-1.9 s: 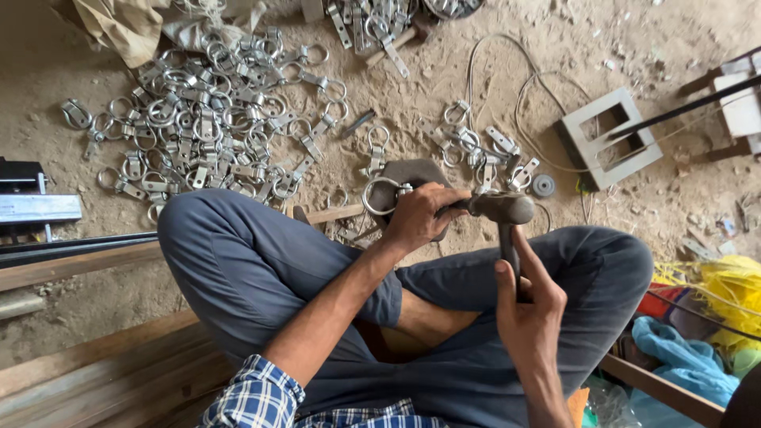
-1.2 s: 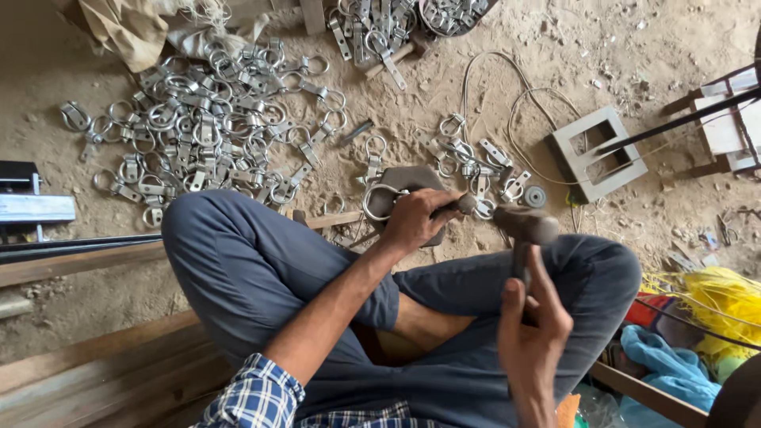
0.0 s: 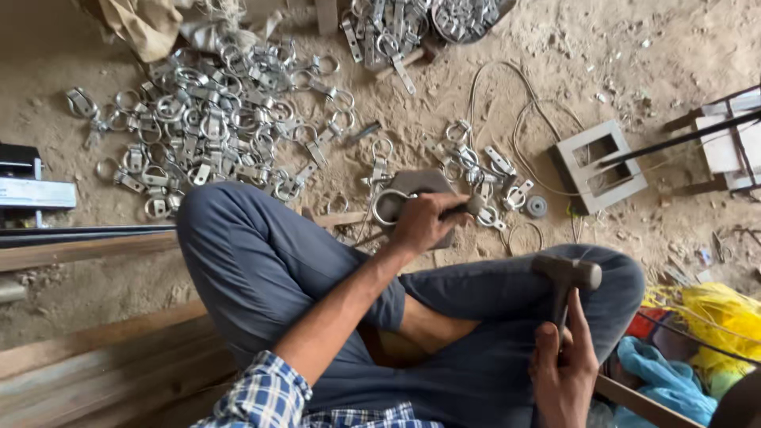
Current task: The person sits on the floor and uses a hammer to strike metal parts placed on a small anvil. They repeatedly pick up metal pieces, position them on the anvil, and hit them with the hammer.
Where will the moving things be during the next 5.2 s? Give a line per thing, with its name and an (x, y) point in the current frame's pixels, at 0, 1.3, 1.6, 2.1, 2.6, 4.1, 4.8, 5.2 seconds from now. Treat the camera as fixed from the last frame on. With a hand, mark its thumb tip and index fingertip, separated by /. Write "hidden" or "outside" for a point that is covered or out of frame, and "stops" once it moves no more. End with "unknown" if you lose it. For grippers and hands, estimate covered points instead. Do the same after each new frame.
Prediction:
short sledge hammer: (562, 292) (546, 289) (549, 291) (549, 293) (544, 286) stops
steel punch: (465, 207) (371, 200) (348, 169) (362, 159) (416, 205) (427, 188) (435, 202) (434, 218)
metal strap clamp with ring: (403, 202) (415, 198) (404, 195) (408, 199) (437, 196) (443, 195) (457, 203) (449, 204)
left hand: (472, 221)/(468, 201) (360, 206)/(366, 200) (354, 190)/(349, 184) (370, 177)/(363, 178) (444, 209)/(443, 191) (421, 182)/(415, 180) (422, 185)/(417, 192) (421, 201)/(424, 198)
right hand: (544, 326)/(573, 294) (540, 323)/(558, 289) (543, 325)/(559, 291) (542, 324)/(560, 292) (537, 320)/(555, 289) stops

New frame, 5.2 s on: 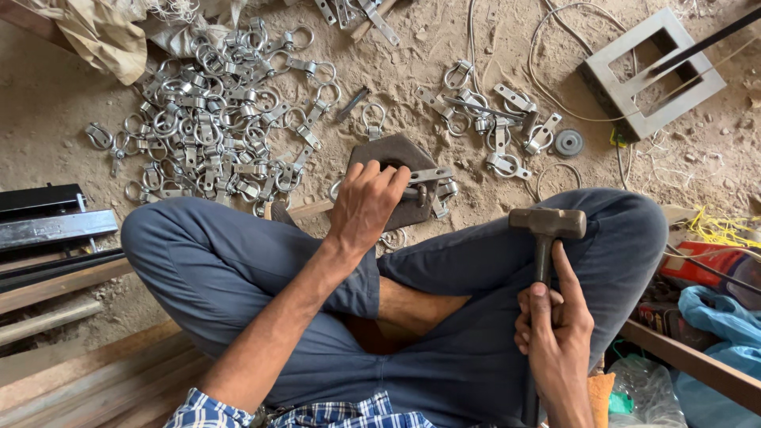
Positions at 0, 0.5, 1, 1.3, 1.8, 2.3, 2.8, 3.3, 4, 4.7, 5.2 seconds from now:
short sledge hammer: (545, 247) (547, 249) (549, 249) (548, 249) (549, 250) (545, 252) (537, 254) (536, 259) (476, 203) (530, 214) (582, 266)
steel punch: (411, 193) (405, 197) (401, 159) (412, 166) (430, 171) (436, 173) (439, 175) (440, 177) (440, 178) (440, 174) (305, 162)
metal strap clamp with ring: (419, 176) (414, 177) (354, 189) (354, 189) (354, 189) (354, 189) (354, 189) (354, 189) (354, 189) (354, 189) (375, 190)
left hand: (394, 177)/(395, 174) (394, 183)/(394, 178) (420, 173)/(419, 154) (430, 176)/(430, 158) (436, 182)/(436, 160) (440, 186)/(440, 160) (443, 190)/(445, 161) (444, 190)/(445, 164) (444, 191)/(446, 164) (437, 192)/(439, 169) (326, 173)/(315, 168)
right hand: (534, 287)/(558, 247) (537, 287)/(562, 246) (540, 286)/(564, 247) (540, 286)/(563, 246) (548, 287)/(562, 248) (541, 290)/(560, 250) (532, 292)/(553, 252) (532, 296)/(553, 256) (474, 249)/(490, 201) (518, 278)/(544, 234) (564, 308)/(599, 267)

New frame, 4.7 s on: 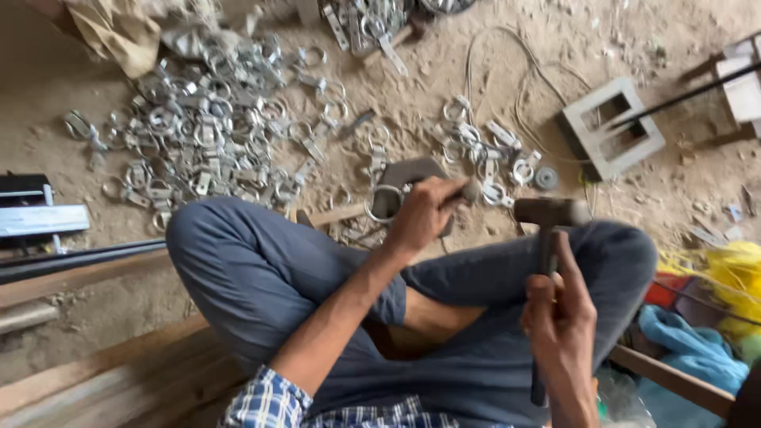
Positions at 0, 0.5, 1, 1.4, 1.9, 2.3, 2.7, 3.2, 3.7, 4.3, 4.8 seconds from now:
short sledge hammer: (548, 235) (586, 284) (579, 284) (579, 280) stops
steel punch: (463, 193) (332, 167) (332, 180) (405, 195) (436, 194) (437, 195) (437, 192) (423, 193) (426, 193) (431, 199) (435, 198)
metal strap clamp with ring: (396, 197) (404, 202) (400, 200) (430, 185) stops
left hand: (458, 209)/(461, 188) (352, 181)/(338, 175) (345, 188)/(330, 180) (419, 205)/(420, 192) (444, 199)/(450, 185) (449, 200)/(448, 184) (448, 200)/(451, 177) (441, 201)/(441, 186) (443, 201)/(442, 186) (446, 204)/(445, 191) (447, 204)/(447, 191)
right hand: (535, 292)/(559, 254) (573, 321)/(599, 286) (569, 321)/(593, 287) (570, 316)/(592, 282) (569, 308)/(588, 274) stops

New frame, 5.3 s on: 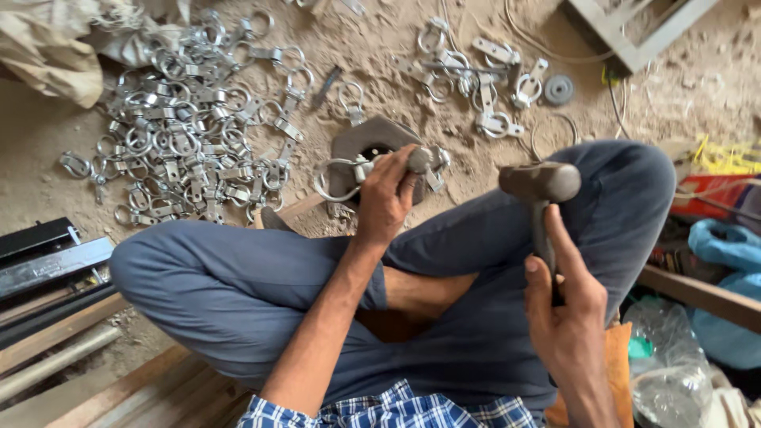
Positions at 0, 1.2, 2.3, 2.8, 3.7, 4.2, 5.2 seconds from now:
short sledge hammer: (540, 208) (594, 242) (567, 222) (565, 217) (566, 211) (565, 212) (687, 353)
steel punch: (416, 160) (372, 167) (385, 158) (384, 158) (381, 163) (389, 169) (416, 162)
left hand: (420, 170)/(415, 145) (387, 169)/(388, 156) (404, 163)/(402, 149) (404, 162)/(401, 143) (404, 163)/(398, 151) (411, 163)/(406, 149) (418, 174)/(412, 148)
right hand: (531, 259)/(553, 207) (572, 290)/(605, 242) (556, 270)/(584, 225) (555, 263)/(580, 218) (560, 253)/(584, 212) (559, 254)/(584, 212) (535, 276)/(559, 249)

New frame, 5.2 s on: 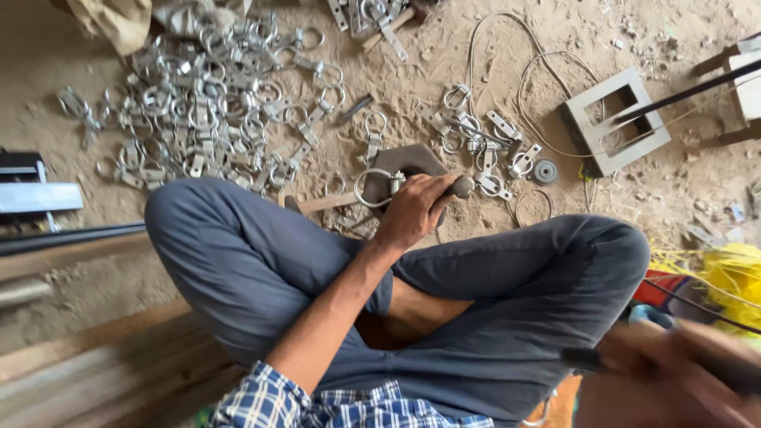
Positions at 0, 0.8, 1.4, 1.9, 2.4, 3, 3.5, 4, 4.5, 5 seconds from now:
short sledge hammer: (696, 366) (580, 290) (568, 271) (566, 272) (560, 271) (628, 240) (542, 186) (482, 178) (476, 176) (554, 215)
steel punch: (457, 187) (421, 176) (434, 176) (447, 176) (455, 176) (460, 174) (428, 161) (329, 161) (331, 141) (356, 140)
left hand: (455, 198)/(456, 174) (440, 180)/(442, 170) (451, 185)/(452, 173) (453, 187)/(455, 167) (454, 188)/(456, 162) (457, 184)/(456, 163) (439, 163)/(441, 159) (340, 163)/(348, 163) (341, 150)/(343, 147) (378, 158)/(376, 152)
right hand: (572, 294)/(596, 276) (562, 328)/(585, 292) (559, 311)/(577, 276) (559, 311)/(576, 277) (544, 311)/(569, 275) (533, 259)/(537, 255) (519, 211)/(519, 201) (462, 215)/(469, 183) (460, 220)/(468, 182) (531, 258)/(535, 233)

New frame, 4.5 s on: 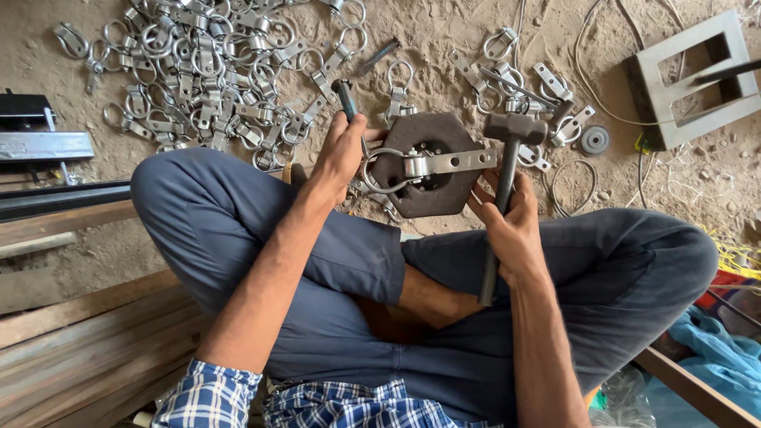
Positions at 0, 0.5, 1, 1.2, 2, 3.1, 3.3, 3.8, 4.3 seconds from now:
short sledge hammer: (510, 157) (598, 212) (638, 275) (632, 274) (636, 274) outside (566, 221) (620, 280) (623, 271)
steel punch: (348, 105) (374, 109) (450, 167) (446, 158) (468, 164) (490, 158) (497, 173) (449, 150) (462, 161)
left hand: (358, 116)/(361, 111) (398, 131)/(397, 123) (473, 165)/(474, 138) (475, 161)/(470, 139) (482, 163)/(481, 143) (488, 173)/(486, 149) (486, 182)/(487, 156) (471, 163)/(467, 150) (480, 173)/(476, 156)
right hand: (486, 206)/(499, 163) (565, 259)/(572, 230) (613, 312)/(616, 290) (613, 310)/(614, 289) (630, 309)/(618, 289) (614, 306)/(637, 287) (553, 277)/(588, 224) (588, 321)/(635, 285) (593, 314)/(638, 279)

